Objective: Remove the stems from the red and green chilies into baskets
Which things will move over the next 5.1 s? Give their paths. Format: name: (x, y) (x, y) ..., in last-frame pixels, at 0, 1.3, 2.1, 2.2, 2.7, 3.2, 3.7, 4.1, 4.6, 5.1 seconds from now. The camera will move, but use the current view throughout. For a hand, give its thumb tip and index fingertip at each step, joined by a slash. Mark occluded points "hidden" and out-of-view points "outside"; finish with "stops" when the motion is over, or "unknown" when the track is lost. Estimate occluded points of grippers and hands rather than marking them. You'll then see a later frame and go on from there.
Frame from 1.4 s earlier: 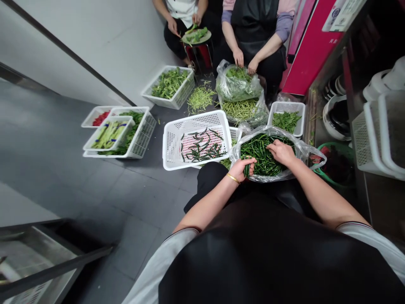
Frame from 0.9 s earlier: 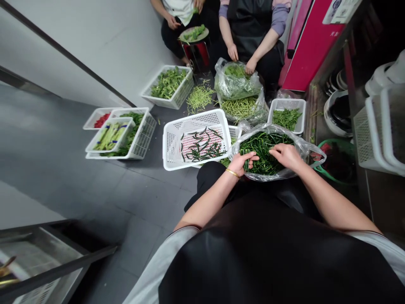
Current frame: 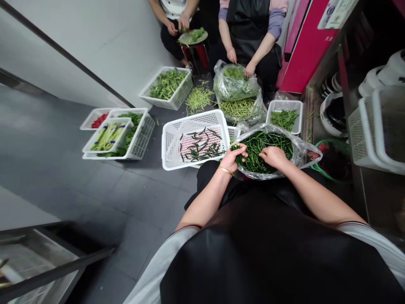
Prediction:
bunch of green chilies: (239, 155) (248, 168) (244, 166) (245, 166) (256, 155) (242, 159) (247, 161) (248, 168) stops
left hand: (248, 148)/(244, 149) (260, 160)/(255, 161) (255, 160)/(254, 156) (253, 159)/(252, 157) (264, 159)/(261, 157) (254, 155)/(253, 151) (256, 156)/(256, 153) (257, 159)/(254, 160) (254, 159)/(251, 155) (257, 158)/(255, 155)
right hand: (262, 154)/(263, 154) (264, 145)/(269, 148) (263, 152)/(262, 150) (265, 147)/(266, 149) (262, 153)/(265, 155) (267, 147)/(270, 147) (264, 144)/(269, 149) (252, 152)/(254, 153) (261, 150)/(261, 148) (265, 151)/(267, 150)

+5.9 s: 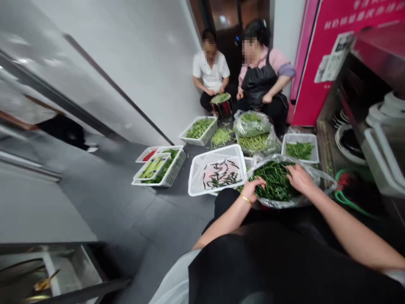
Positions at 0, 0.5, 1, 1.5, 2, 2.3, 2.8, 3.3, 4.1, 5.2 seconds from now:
bunch of green chilies: (258, 188) (251, 189) (257, 190) (256, 191) (261, 183) (264, 186) (266, 185) (263, 197) (259, 195) hidden
left hand: (266, 183)/(262, 183) (257, 181)/(254, 181) (263, 183)/(260, 182) (263, 185)/(261, 183) (274, 192)/(269, 186) (277, 191)/(274, 187) (277, 193)/(270, 189) (271, 191)/(271, 187) (265, 197)/(268, 186) unknown
right hand: (288, 177)/(285, 171) (279, 179)/(278, 178) (290, 174)/(287, 172) (284, 171)/(283, 171) (276, 172)/(279, 176) (276, 172)/(279, 175) (272, 180)/(275, 185) (279, 176)/(279, 178) (291, 181)/(291, 178) (284, 181)/(282, 174)

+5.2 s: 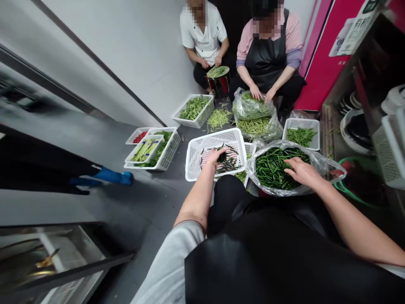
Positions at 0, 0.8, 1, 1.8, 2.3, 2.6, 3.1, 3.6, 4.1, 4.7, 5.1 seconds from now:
bunch of green chilies: hidden hidden hidden (276, 172) (272, 184) (270, 182) (256, 173) (279, 176) (272, 176) (270, 179) (269, 179)
right hand: (287, 169)/(285, 161) (289, 185)/(287, 181) (289, 171)/(287, 173) (282, 163)/(284, 169) (282, 171)/(283, 174) (279, 173)/(276, 170) (286, 180)/(288, 179) (285, 164)/(288, 167) (278, 172)/(282, 176) (279, 174)/(277, 184) (275, 179)/(275, 186)

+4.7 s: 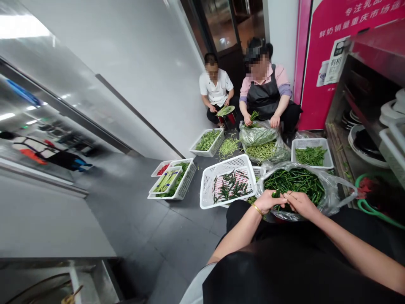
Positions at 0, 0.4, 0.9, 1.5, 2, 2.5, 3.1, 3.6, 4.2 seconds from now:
bunch of green chilies: (277, 198) (277, 199) (262, 202) (273, 206) (275, 211) (268, 198) (266, 191) (262, 195) (271, 186)
left hand: (291, 202)/(285, 204) (279, 190)/(279, 192) (266, 194)/(264, 197) (281, 196)/(282, 200) (283, 205)/(284, 208) (278, 194)/(275, 195) (275, 186)/(274, 186) (270, 187)/(270, 188) (282, 186)/(279, 189)
right hand: (285, 193)/(286, 205) (283, 198)/(285, 207) (291, 191)/(293, 185) (285, 201)/(287, 207) (286, 192)/(289, 192) (285, 180)/(286, 183) (283, 183)/(285, 185) (288, 188)/(288, 187) (279, 179)/(283, 182)

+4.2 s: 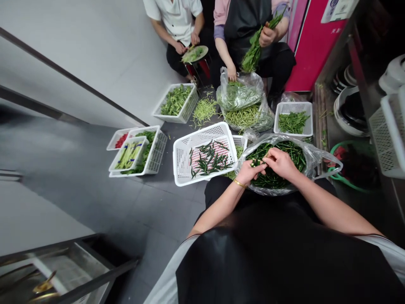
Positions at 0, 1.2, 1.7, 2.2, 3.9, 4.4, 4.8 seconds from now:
bunch of green chilies: (255, 165) (249, 184) (240, 182) (246, 176) (256, 179) (254, 183) (244, 176)
left hand: (268, 166)/(263, 168) (256, 193)/(254, 188) (250, 184)/(248, 182) (253, 168)/(251, 170) (262, 169)/(261, 172) (264, 173)/(264, 172) (252, 167)/(250, 169)
right hand: (265, 158)/(269, 161) (269, 181)/(272, 181) (270, 156)/(267, 156) (285, 157)/(283, 153) (272, 184)/(269, 185) (274, 170)/(272, 170) (267, 169)/(268, 165)

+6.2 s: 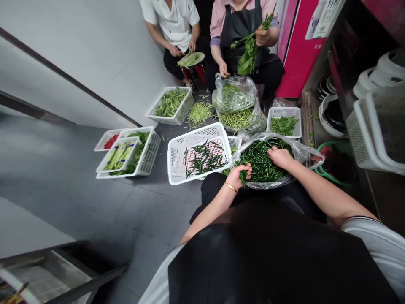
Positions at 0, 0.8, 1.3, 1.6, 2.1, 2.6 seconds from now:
bunch of green chilies: (244, 173) (239, 171) (217, 162) (205, 158) stops
right hand: (270, 155)/(271, 154) (247, 180)/(248, 183) (253, 163)/(254, 162) (264, 157)/(262, 153) (263, 159)/(265, 160) (258, 165)/(256, 164)

